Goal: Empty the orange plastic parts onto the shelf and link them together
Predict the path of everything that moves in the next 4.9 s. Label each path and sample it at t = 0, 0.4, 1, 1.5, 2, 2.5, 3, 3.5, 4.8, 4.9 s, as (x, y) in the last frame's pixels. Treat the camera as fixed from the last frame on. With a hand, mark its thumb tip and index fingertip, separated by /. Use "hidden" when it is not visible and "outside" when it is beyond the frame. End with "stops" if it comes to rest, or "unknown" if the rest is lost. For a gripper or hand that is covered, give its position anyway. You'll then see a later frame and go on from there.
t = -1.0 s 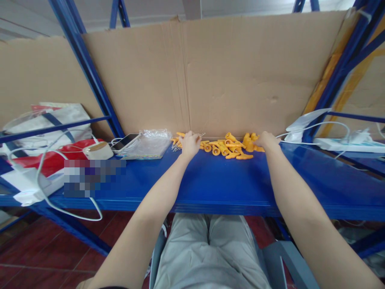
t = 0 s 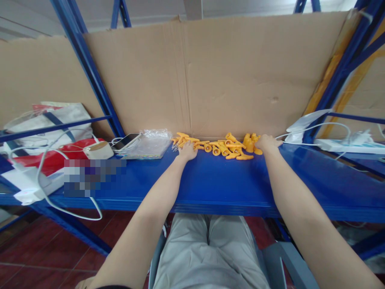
orange plastic T-handle: hidden hidden hidden hidden hidden (208, 138) (205, 134) (204, 138) (213, 143) (214, 143)
left hand: (196, 149)/(195, 144) (195, 150)/(199, 147) (193, 150)/(198, 147) (194, 150)/(197, 147) (195, 151)/(197, 147) (196, 151)/(197, 146) (199, 143)/(202, 134) (201, 141)/(206, 137) (211, 144)/(212, 145) (211, 144)/(212, 145)
right hand: (256, 142)/(260, 139) (248, 136)/(250, 135) (210, 152)/(205, 146) (207, 152)/(203, 147) (207, 152)/(206, 148) (212, 149)/(208, 144) (215, 145)/(211, 140) (217, 142)/(213, 141) (217, 145)/(212, 143) (218, 145)/(213, 144)

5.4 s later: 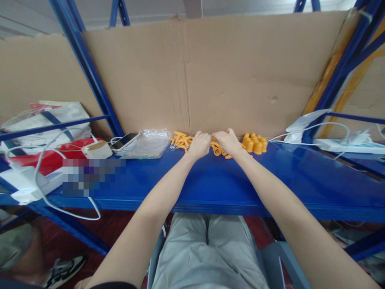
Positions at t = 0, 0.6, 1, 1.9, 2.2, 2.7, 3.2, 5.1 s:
orange plastic T-handle: (211, 140) (212, 139) (212, 141) (211, 140) (211, 141) (212, 143) (211, 141) (188, 139)
left hand: (208, 140)/(210, 141) (210, 139)/(211, 142) (210, 143)/(211, 144) (210, 141)/(211, 142) (210, 142)/(210, 145) (208, 145)/(209, 147) (209, 143)/(211, 144) (193, 146)/(193, 142)

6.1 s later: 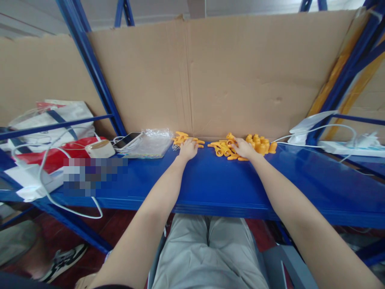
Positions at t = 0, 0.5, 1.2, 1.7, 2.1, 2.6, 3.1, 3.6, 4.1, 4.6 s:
orange plastic T-handle with cap: (231, 137) (231, 139) (234, 131) (216, 137) (213, 143) stops
left hand: (196, 144)/(198, 144) (197, 144)/(200, 144) (205, 142)/(209, 137) (210, 143)/(211, 143) (207, 143)/(213, 144) (210, 147)/(213, 149) (209, 148)/(211, 149) stops
right hand: (232, 144)/(231, 140) (227, 142)/(224, 136) (237, 133)/(231, 132) (218, 131)/(222, 135) (213, 143)/(211, 143) (218, 150)/(215, 148) (214, 148)/(212, 147) (216, 149)/(213, 145) (215, 146)/(212, 147) (218, 146)/(214, 144)

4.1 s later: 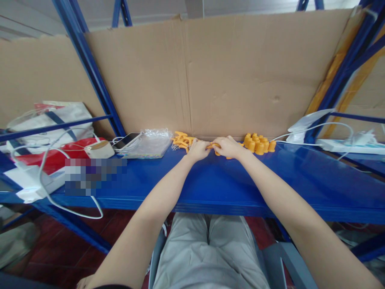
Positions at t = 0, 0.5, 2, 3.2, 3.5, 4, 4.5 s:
orange plastic T-handle with cap: (214, 145) (213, 144) (195, 137) (191, 137) hidden hidden hidden
left hand: (209, 148)/(210, 150) (209, 147)/(209, 149) (201, 140)/(206, 138) (196, 146)/(195, 138) (194, 145)/(196, 139) (203, 148)/(206, 148) (201, 150)/(201, 146)
right hand: (214, 145)/(211, 146) (217, 145)/(213, 143) (246, 142)/(246, 141) (246, 142)/(243, 137) (245, 143)/(238, 144) (242, 146)/(237, 145) (236, 144)/(232, 145)

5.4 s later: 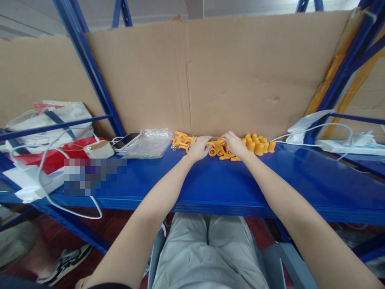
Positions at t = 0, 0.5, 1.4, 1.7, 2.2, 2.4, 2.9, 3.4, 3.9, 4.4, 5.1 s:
orange plastic T-handle: (217, 142) (212, 138) (207, 133) (206, 135) (205, 137) (204, 137) (203, 137) (186, 135) (188, 136) (183, 137) (182, 136)
orange plastic cap: hidden hidden hidden hidden hidden hidden (220, 138) (240, 139) (245, 139) (246, 139) (242, 143)
left hand: (209, 145)/(212, 138) (211, 142)/(212, 141) (211, 131)/(206, 136) (207, 131)/(205, 136) (204, 133)/(203, 137) (205, 132)/(204, 138) (201, 131)/(200, 137) (190, 130)/(187, 135) (192, 133)/(189, 135) (188, 138)/(181, 134) (189, 143)/(187, 135)
right hand: (225, 138)/(219, 138) (213, 138)/(208, 134) (222, 135)/(218, 135) (221, 135)/(216, 135) (216, 141)/(214, 139) (217, 142)/(215, 140) (224, 138)/(218, 136) (238, 138)/(235, 138) (243, 138)/(239, 139) (243, 139)/(241, 143) (243, 142)/(237, 142)

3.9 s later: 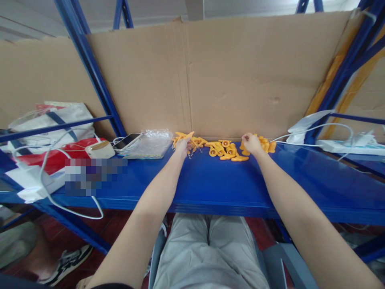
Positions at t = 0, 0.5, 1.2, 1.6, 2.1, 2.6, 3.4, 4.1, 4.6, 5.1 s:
orange plastic T-handle with cap: (226, 144) (226, 144) (226, 144) (226, 144) (226, 144) (226, 144) (226, 144) (223, 136) (212, 136) (213, 136)
left hand: (193, 134)/(190, 135) (189, 138)/(181, 134) (190, 143)/(187, 135) (195, 147)/(194, 136) (195, 147)/(198, 148) (194, 148)/(196, 140) (194, 147)/(194, 140) (205, 144)/(208, 136) (205, 140)/(210, 136) (203, 139)/(207, 140)
right hand: (244, 138)/(240, 140) (243, 139)/(241, 143) (243, 143)/(238, 142) (244, 142)/(239, 141) (242, 142)/(236, 142) (240, 143)/(234, 143) (226, 146)/(223, 144) (230, 139)/(223, 140) (221, 138)/(214, 139) (225, 135)/(221, 132)

